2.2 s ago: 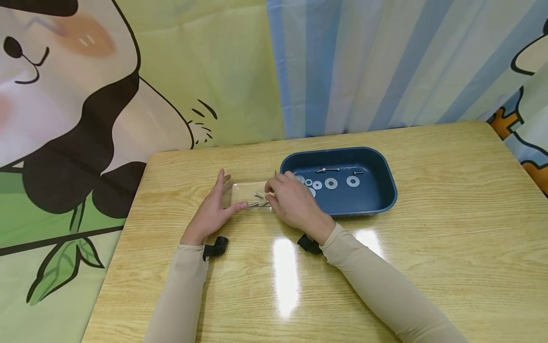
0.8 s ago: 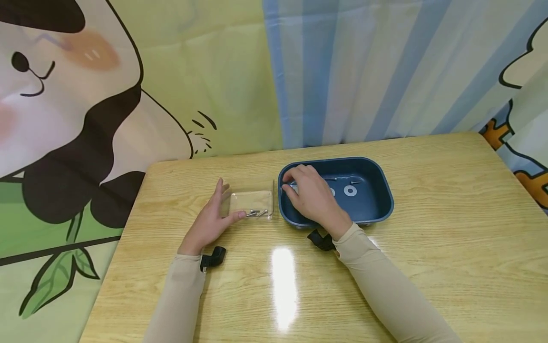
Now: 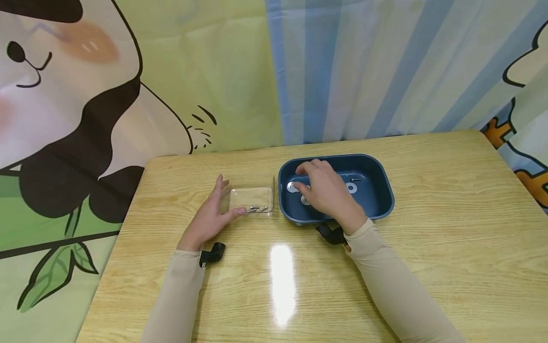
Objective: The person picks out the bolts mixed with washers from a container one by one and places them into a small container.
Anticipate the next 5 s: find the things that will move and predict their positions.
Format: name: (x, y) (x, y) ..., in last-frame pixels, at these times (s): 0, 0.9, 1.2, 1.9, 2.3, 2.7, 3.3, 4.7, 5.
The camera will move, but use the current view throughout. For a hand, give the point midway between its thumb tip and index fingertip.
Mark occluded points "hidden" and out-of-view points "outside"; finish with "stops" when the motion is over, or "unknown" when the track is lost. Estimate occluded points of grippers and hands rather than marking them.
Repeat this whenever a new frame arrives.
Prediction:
right hand: (294, 180) (317, 173) (318, 171) (318, 169) (318, 173) (318, 177) (320, 185) (319, 187) (314, 186)

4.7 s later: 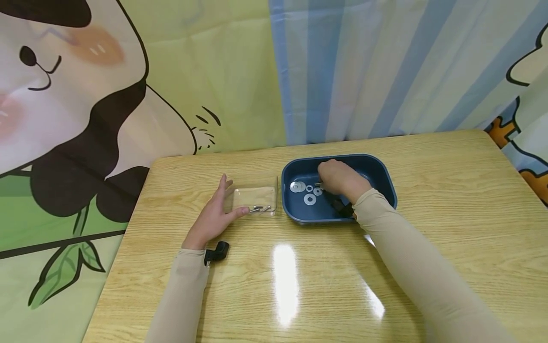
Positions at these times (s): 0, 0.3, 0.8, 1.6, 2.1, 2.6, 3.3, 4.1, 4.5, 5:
short silver bolt: (319, 184) (315, 181) (312, 177) (304, 177) (296, 180) (289, 181) (275, 190) (266, 195) (266, 197) (267, 199)
right hand: (322, 187) (317, 186) (312, 178) (303, 179) (295, 183) (287, 186) (273, 192) (264, 197) (263, 200) (263, 202)

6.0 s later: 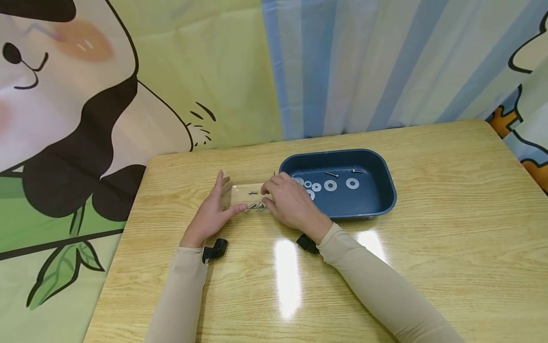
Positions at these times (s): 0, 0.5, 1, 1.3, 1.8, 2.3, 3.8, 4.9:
right hand: (260, 198) (261, 195) (264, 192) (266, 189) (275, 183) (293, 180) (321, 175) (329, 177)

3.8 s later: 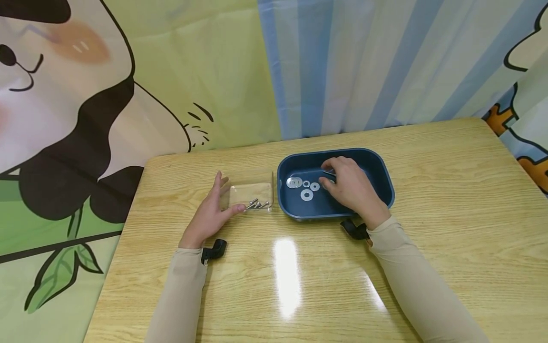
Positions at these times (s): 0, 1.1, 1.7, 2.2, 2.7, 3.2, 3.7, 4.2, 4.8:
right hand: (320, 174) (327, 177) (330, 180) (333, 180) (333, 183) (332, 180) (331, 177) (330, 175) (324, 174)

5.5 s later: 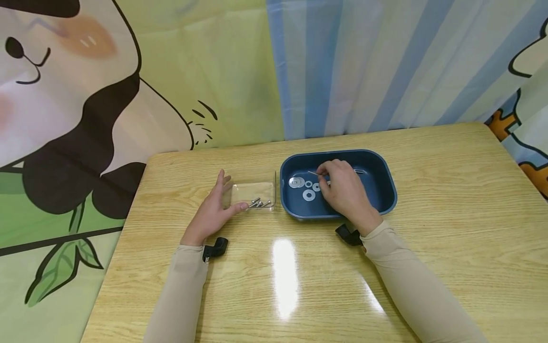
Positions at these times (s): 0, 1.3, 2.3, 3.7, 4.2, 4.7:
long thin silver bolt: (315, 173) (298, 181) (276, 186) (260, 192) (258, 199) (257, 201)
right hand: (318, 176) (301, 184) (279, 188) (263, 193) stops

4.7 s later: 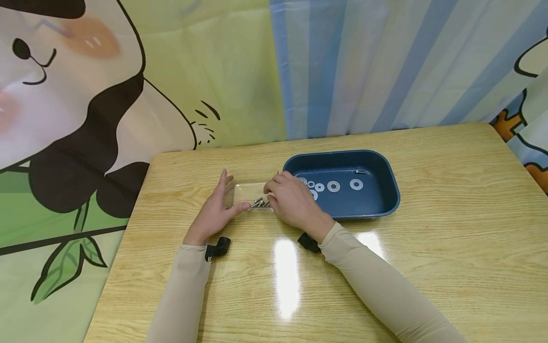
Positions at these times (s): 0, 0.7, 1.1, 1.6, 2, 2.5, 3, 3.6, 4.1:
right hand: (264, 196) (269, 192) (274, 188) (286, 187) (296, 185) (308, 184) (320, 179) (333, 178) (340, 176)

